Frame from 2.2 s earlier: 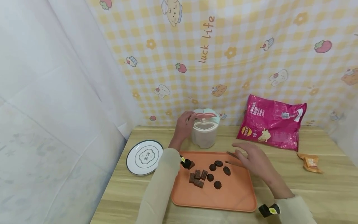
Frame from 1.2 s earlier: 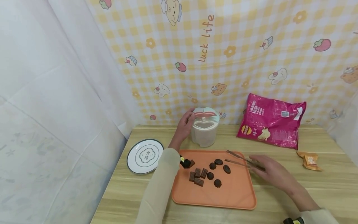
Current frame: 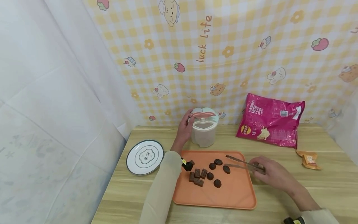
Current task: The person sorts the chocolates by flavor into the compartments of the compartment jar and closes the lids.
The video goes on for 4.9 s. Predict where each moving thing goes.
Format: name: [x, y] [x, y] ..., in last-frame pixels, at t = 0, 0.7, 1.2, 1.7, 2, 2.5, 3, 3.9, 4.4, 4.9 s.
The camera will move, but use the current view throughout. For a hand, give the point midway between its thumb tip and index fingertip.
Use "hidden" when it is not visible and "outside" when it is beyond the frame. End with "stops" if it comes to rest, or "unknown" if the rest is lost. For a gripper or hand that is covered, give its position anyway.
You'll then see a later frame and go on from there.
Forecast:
metal tongs: [246, 165] [245, 171] [245, 171] [244, 171] [244, 171] [242, 154] [233, 138] [221, 131] stops
oval dark chocolate: [227, 169] [227, 169] [226, 170] [226, 171] [226, 170] [223, 148] [216, 130] [206, 123] [206, 123] [202, 141]
right hand: [250, 170] [249, 174] [249, 175] [249, 175] [250, 174] [247, 159] [239, 144] [225, 136] stops

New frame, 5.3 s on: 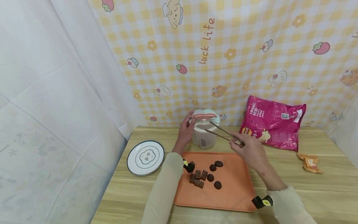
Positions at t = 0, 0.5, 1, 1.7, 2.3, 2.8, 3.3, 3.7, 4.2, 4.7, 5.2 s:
metal tongs: [225, 135] [235, 142] [239, 159] [238, 162] [237, 164] [236, 164] [235, 159] [233, 152] [228, 137] [222, 131] [220, 132]
oval dark chocolate: [219, 164] [219, 164] [219, 164] [219, 164] [219, 163] [219, 162] [217, 157] [213, 147] [209, 130] [205, 124] [203, 126]
right hand: [230, 139] [240, 147] [243, 162] [242, 166] [240, 168] [240, 167] [240, 163] [236, 155] [232, 141] [225, 134] [223, 135]

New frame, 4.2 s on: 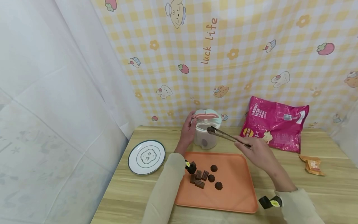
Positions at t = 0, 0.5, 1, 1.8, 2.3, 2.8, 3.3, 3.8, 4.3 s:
metal tongs: [229, 138] [223, 131] [222, 133] [222, 133] [230, 137] [237, 150] [243, 161] [245, 164] [246, 164]
oval dark chocolate: [211, 130] [206, 124] [205, 126] [208, 143] stops
right hand: [233, 142] [226, 135] [224, 136] [224, 136] [233, 142] [240, 155] [246, 165] [248, 169] [249, 169]

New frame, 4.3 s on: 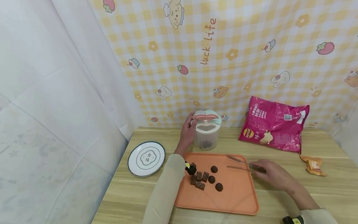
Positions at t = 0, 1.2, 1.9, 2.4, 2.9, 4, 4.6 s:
right hand: [250, 170] [225, 122] [214, 115] [214, 119] [213, 124] [213, 124] [216, 124]

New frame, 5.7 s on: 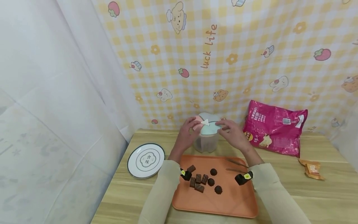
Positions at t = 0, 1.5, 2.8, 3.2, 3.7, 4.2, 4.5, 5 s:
left hand: [199, 125] [204, 129] [204, 130] [204, 129] [203, 124] [199, 122] [197, 117] [196, 117]
right hand: [215, 128] [215, 127] [215, 127] [215, 127] [216, 124] [218, 124] [224, 127] [235, 149]

